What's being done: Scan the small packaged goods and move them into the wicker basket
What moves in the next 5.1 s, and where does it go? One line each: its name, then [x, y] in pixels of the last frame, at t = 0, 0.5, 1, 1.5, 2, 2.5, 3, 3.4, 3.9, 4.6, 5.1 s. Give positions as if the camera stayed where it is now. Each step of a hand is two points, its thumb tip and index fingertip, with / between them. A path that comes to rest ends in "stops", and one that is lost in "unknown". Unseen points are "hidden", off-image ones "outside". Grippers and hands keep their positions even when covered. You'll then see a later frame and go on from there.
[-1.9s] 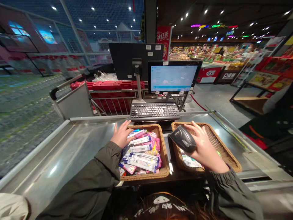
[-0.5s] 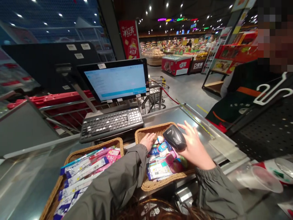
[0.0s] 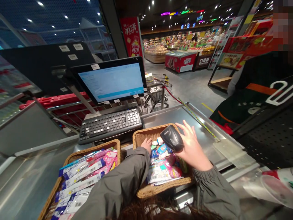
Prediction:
black barcode scanner: [172, 138] [176, 141] [176, 152] [169, 168] [162, 179] [135, 180] [118, 182] [114, 178] [102, 178] [100, 184] [150, 173]
green and pink packet: hidden hidden [149, 123] [153, 122] [147, 122] [131, 122] [120, 124] [114, 128] [103, 144] [124, 183] [124, 183]
left hand: [150, 149]/[154, 145] [149, 148]/[151, 142] [135, 131]/[138, 125] [133, 133]/[134, 125] [127, 134]/[128, 126] [104, 138]/[105, 130] [88, 142]/[89, 133] [81, 145]/[81, 136] [67, 165]/[68, 155] [91, 192]/[98, 175] [133, 168]/[136, 153]
right hand: [173, 146]/[171, 136] [176, 147]/[174, 136] [175, 160]/[172, 145] [170, 176]/[166, 157] [165, 190]/[159, 169] [136, 192]/[133, 169] [122, 192]/[114, 173] [117, 188]/[111, 170] [105, 190]/[99, 171] [102, 198]/[99, 178] [151, 185]/[149, 163]

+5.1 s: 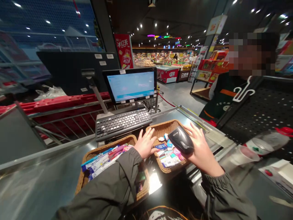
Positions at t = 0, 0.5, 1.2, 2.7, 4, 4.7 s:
black barcode scanner: [181, 140] [189, 131] [188, 125] [184, 132] [155, 142] [140, 151]
blue flat packet: [160, 147] hidden hidden [159, 115] [134, 120] [104, 158]
left hand: [158, 150]/[157, 139] [163, 145]/[165, 140] unknown
right hand: [182, 147]/[179, 134] [191, 137]/[187, 127] [188, 131]/[186, 121] [186, 137]/[182, 128] [158, 150]/[151, 137] [146, 160]/[138, 149]

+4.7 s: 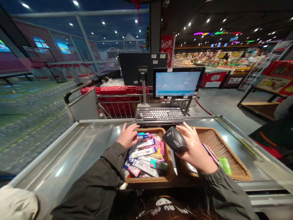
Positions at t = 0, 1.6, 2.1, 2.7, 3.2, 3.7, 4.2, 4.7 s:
black barcode scanner: [175, 140] [244, 144] [235, 135] [243, 138] [236, 138] [222, 139] [217, 142] [216, 142]
blue flat packet: [141, 136] [137, 142] stops
white and blue toothbrush pack: hidden hidden hidden [193, 158] [204, 126] [194, 116] [190, 117] [190, 115]
left hand: [137, 138]/[137, 138] [192, 152]/[194, 146] [205, 154]/[204, 152] [192, 152]/[193, 150] [195, 126]/[196, 125] [184, 119]/[184, 118] [179, 119]/[180, 117] [179, 119]/[180, 116]
right hand: [179, 149]/[174, 137] [242, 152]/[242, 141] [233, 142]/[233, 133] [239, 144]/[241, 133] [233, 144]/[234, 131] [224, 146]/[219, 134] [218, 149]/[214, 135] [216, 149]/[213, 135]

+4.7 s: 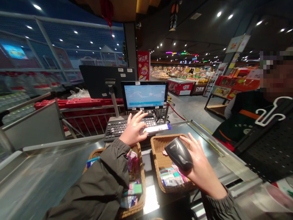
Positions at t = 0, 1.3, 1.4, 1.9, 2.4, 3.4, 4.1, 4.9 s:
black barcode scanner: [179, 154] [154, 157] [151, 157] [142, 159] [188, 153] [199, 143] [200, 142] [178, 149]
white and blue toothbrush pack: [157, 128] [115, 153] [111, 154] [103, 158] [95, 161] stops
small white and blue rounded packet: [172, 151] [172, 151] [172, 151] [172, 151] [172, 151] hidden [176, 143] [157, 126]
left hand: [146, 133]/[147, 131] [102, 159]/[104, 157] [97, 161]/[100, 159] [100, 157]/[103, 147] [158, 158]/[159, 149] [176, 148]/[175, 147] [176, 140]/[176, 142] [151, 123]/[151, 126]
right hand: [180, 162]/[176, 147] [157, 165]/[151, 152] [154, 166]/[148, 152] [145, 167]/[140, 153] [188, 161]/[187, 147] [198, 149]/[197, 139] [200, 149]/[199, 140] [179, 156]/[176, 142]

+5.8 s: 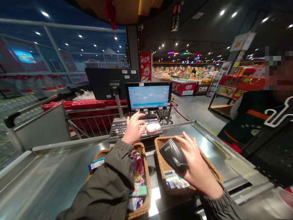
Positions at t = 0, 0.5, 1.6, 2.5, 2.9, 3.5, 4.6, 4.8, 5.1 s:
black barcode scanner: [174, 156] [162, 160] [154, 162] [214, 152] [211, 148] [210, 146] [175, 155] [172, 156] [166, 160]
small white and blue rounded packet: [153, 128] [139, 132] [129, 155] [139, 154] stops
small pink packet: [188, 169] [188, 169] [188, 169] [188, 169] [188, 169] [187, 158] [158, 130] [155, 131] [150, 132]
left hand: [145, 126]/[146, 129] [130, 131]/[131, 134] [124, 152]/[125, 150] [186, 163]/[183, 159] [190, 168]/[189, 170] [187, 159]/[187, 157] [151, 133]/[153, 134] [147, 134]/[149, 135] [141, 136]/[142, 136]
right hand: [179, 162]/[171, 148] [165, 166]/[160, 153] [156, 171]/[152, 157] [215, 159]/[212, 148] [213, 154]/[209, 145] [211, 153]/[209, 144] [179, 160]/[172, 146] [176, 162]/[169, 150] [170, 166]/[164, 152]

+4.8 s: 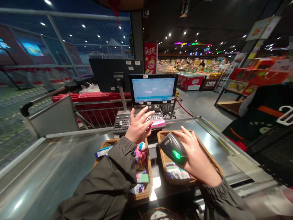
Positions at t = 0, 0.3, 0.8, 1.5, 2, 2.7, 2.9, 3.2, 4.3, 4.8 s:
black barcode scanner: [174, 149] [168, 152] [163, 152] [155, 153] [184, 147] [204, 143] [204, 140] [205, 140] [186, 148] [176, 150]
small pink packet: [158, 124] [153, 125] [144, 133] [138, 153] [138, 153] [138, 153] [138, 153] [138, 153] hidden hidden
long white and purple toothbrush pack: hidden hidden hidden hidden hidden [181, 175] [182, 173] [181, 165] [175, 124] [159, 129]
left hand: [149, 127]/[151, 127] [144, 128]/[145, 128] [134, 139]/[134, 139] [132, 170]/[132, 171] [159, 171]/[157, 165] [177, 169]/[176, 170] [176, 172]/[175, 172] unknown
right hand: [178, 154]/[171, 143] [172, 158]/[166, 144] [165, 161]/[160, 147] [158, 161]/[154, 147] [185, 157]/[183, 143] [204, 148]/[202, 139] [203, 147]/[202, 136] [205, 146]/[203, 136] [189, 153]/[184, 141] [180, 155]/[174, 143]

